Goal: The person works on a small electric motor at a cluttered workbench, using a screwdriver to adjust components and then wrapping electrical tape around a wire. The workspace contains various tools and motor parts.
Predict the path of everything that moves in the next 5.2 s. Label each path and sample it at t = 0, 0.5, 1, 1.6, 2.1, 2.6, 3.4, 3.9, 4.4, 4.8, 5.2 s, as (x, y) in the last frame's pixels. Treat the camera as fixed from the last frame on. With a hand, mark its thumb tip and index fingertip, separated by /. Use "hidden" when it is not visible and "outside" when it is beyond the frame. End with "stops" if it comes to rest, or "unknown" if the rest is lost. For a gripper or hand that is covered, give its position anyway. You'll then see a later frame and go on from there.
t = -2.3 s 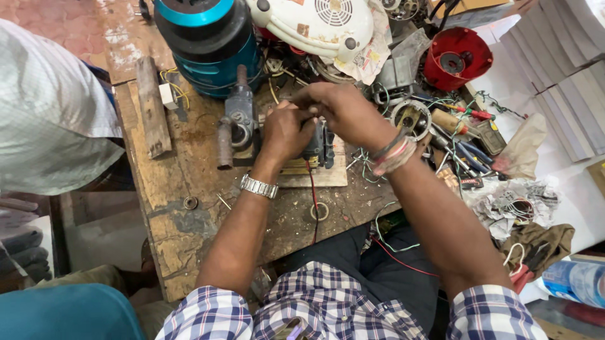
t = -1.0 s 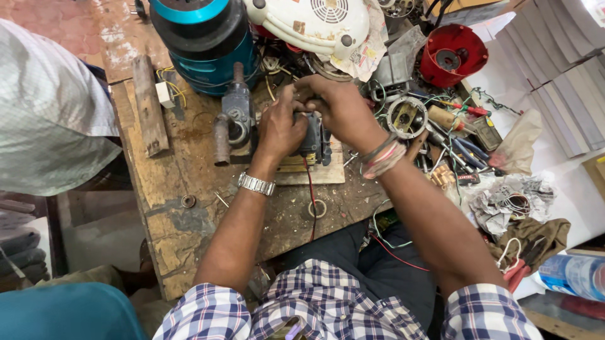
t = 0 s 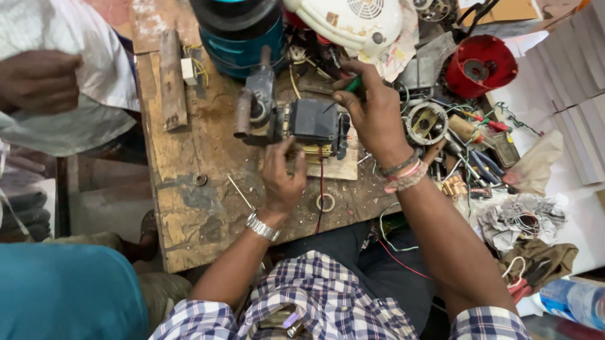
green-handled screwdriver: (346, 92) (302, 111) (310, 114) (445, 140) (365, 170) (367, 175) stops
red and black wire: (321, 196) (321, 196) (321, 196) (321, 196) (321, 196) (321, 196) (318, 241) (267, 261) (270, 273) (275, 272) (303, 275)
left hand: (303, 149)/(293, 132) (288, 142)/(283, 132) (285, 139)/(283, 132) (287, 136)/(285, 134) (287, 139)/(285, 136) (307, 193)/(304, 180) (296, 177)/(304, 183) (258, 200)/(267, 204) (274, 231)/(269, 239) (277, 231)/(262, 212) (293, 225)/(267, 195)
right hand: (337, 94)/(340, 65) (296, 120)/(293, 93) (308, 122)/(306, 98) (443, 163)/(449, 149) (370, 194)/(366, 172) (337, 229)/(332, 211) outside outside (446, 310)/(451, 301) (460, 269)/(482, 257) (470, 257)/(505, 247)

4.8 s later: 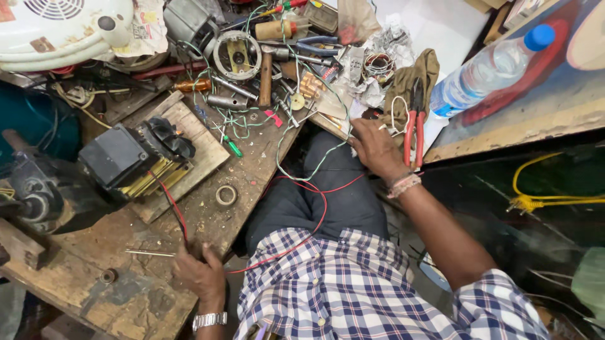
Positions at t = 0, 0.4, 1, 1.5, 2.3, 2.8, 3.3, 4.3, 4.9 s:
red and black wire: (234, 271) (253, 255) (246, 248) (250, 280) (279, 251) (273, 238) (238, 227) (245, 238) (255, 268)
black electrical tape roll: hidden hidden hidden hidden (254, 238) (286, 265) (256, 222) (259, 227) (267, 264)
left hand: (207, 242)/(182, 241) (213, 227)/(165, 228) (210, 212)/(164, 219) (215, 250)/(215, 245) (287, 265)/(295, 263) (185, 179)/(195, 168) (228, 221)/(233, 211) (246, 231)/(250, 232) (256, 276)/(256, 269)
right hand: (350, 141)/(351, 120) (349, 126)/(358, 97) (338, 115)/(344, 88) (301, 157)/(299, 142) (261, 239)/(247, 236) (296, 268)/(287, 267) (262, 220)/(253, 221) (275, 227)/(264, 227) (284, 258)/(273, 260)

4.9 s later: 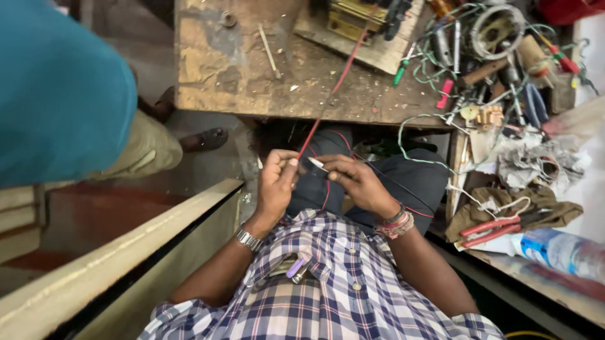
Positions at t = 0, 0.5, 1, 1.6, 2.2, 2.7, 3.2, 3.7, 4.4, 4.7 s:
red and black wire: (300, 156) (302, 169) (291, 169) (317, 137) (292, 161) (315, 125) (293, 160) (317, 127) (299, 163) (310, 152)
black electrical tape roll: (315, 165) (311, 176) (284, 170) (292, 175) (299, 179) (298, 177) (297, 175) (291, 169) (283, 161) (306, 168)
left hand: (294, 161)/(299, 158) (297, 176)/(299, 176) (289, 178)/(281, 161) (297, 182)/(291, 180) (286, 170)/(287, 171) (291, 178)/(284, 182) (285, 167)/(284, 168) (296, 179)/(289, 181) (287, 172)/(285, 171) (290, 172)/(294, 167)
right hand: (328, 178)/(320, 169) (324, 185)/(318, 182) (303, 177)/(291, 167) (283, 165)/(281, 147) (318, 192)/(315, 177) (277, 163)/(275, 142) (310, 193)/(306, 174) (280, 166)/(269, 134) (288, 171)/(289, 149) (293, 174)/(296, 145)

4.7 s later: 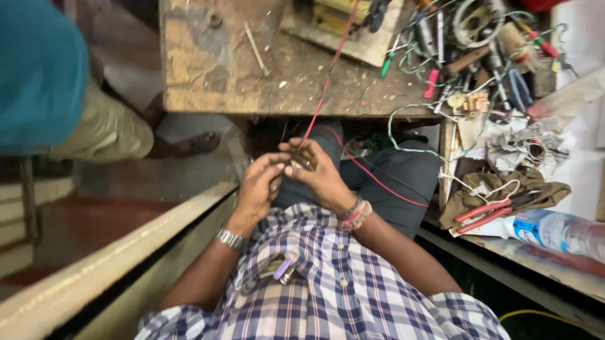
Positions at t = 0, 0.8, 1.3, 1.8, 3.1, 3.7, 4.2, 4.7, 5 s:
red and black wire: (302, 144) (300, 162) (298, 144) (299, 152) (311, 158) (311, 161) outside outside (292, 107)
black electrical tape roll: (299, 161) (313, 177) (316, 154) (329, 149) (331, 158) (409, 121) hidden hidden hidden
left hand: (282, 167)/(287, 162) (296, 168)/(294, 165) (288, 156)/(286, 150) (295, 162)/(293, 155) (308, 169)/(295, 179) (257, 185)/(254, 185) outside outside (293, 127)/(300, 132)
right hand: (285, 167)/(287, 138) (302, 175)/(303, 169) (304, 140)/(298, 135) (326, 129)/(319, 130) (338, 136)/(330, 139) (382, 150)/(382, 139) outside unknown

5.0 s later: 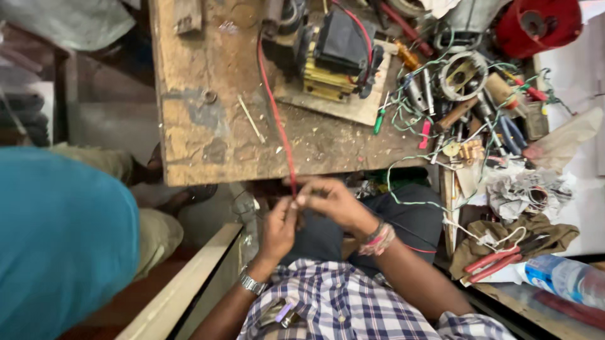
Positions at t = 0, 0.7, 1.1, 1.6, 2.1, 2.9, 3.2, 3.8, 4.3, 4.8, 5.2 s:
red and black wire: (293, 184) (305, 216) (273, 195) (266, 194) (270, 200) (269, 202) (271, 136) (259, 174) (268, 194) (258, 180) (259, 184)
black electrical tape roll: hidden hidden (327, 232) (293, 209) (278, 188) (277, 197) (276, 201) (249, 199) (253, 199) (258, 200) (242, 184)
left hand: (296, 202)/(302, 203) (276, 216)/(279, 198) (267, 172)/(275, 164) (265, 199)/(266, 191) (269, 208)/(261, 190) (268, 208)/(262, 202) (264, 203)/(262, 202) (253, 192)/(256, 193) (266, 197)/(261, 206) (260, 195)/(256, 192) (263, 192)/(257, 187)
right hand: (302, 200)/(300, 203) (304, 235)/(303, 236) (311, 239)/(310, 229) (291, 225)/(282, 187) (285, 193)/(285, 172) (269, 202)/(264, 192) (265, 191)/(257, 181) (261, 203)/(259, 173) (252, 178)/(245, 160) (267, 202)/(267, 169) (285, 178)/(281, 163)

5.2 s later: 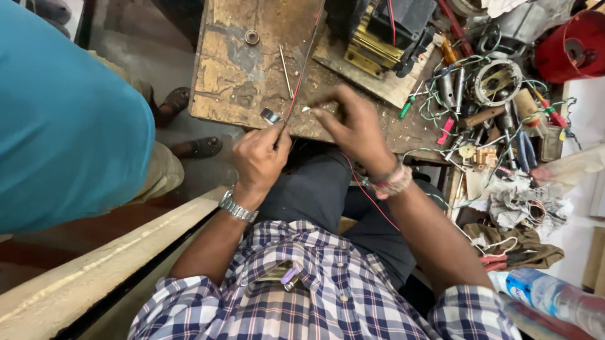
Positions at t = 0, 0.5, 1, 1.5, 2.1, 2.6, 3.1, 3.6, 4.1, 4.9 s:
red and black wire: (285, 121) (301, 138) (303, 76) (307, 119) (301, 113) (317, 116) (307, 97) (315, 101) (322, 91) (291, 83)
black electrical tape roll: (270, 116) (282, 133) (277, 119) (310, 132) (319, 138) (329, 139) (329, 114) (346, 110) (342, 110) (413, 130)
left hand: (288, 129)/(283, 123) (303, 139)/(299, 138) (286, 136)/(283, 136) (299, 128)/(300, 126) (299, 124)/(298, 125) (305, 120)/(303, 117) (301, 117)/(295, 114) (306, 111)/(306, 98) (306, 109)/(304, 102) (294, 91)/(285, 99)
right hand: (312, 121)/(311, 106) (288, 126)/(284, 101) (282, 132)/(277, 96) (306, 136)/(312, 132) (304, 136)/(306, 126) (316, 143)/(316, 136) (324, 88)/(316, 94) (351, 83)/(344, 89) (345, 86)/(335, 88) (400, 127)/(443, 112)

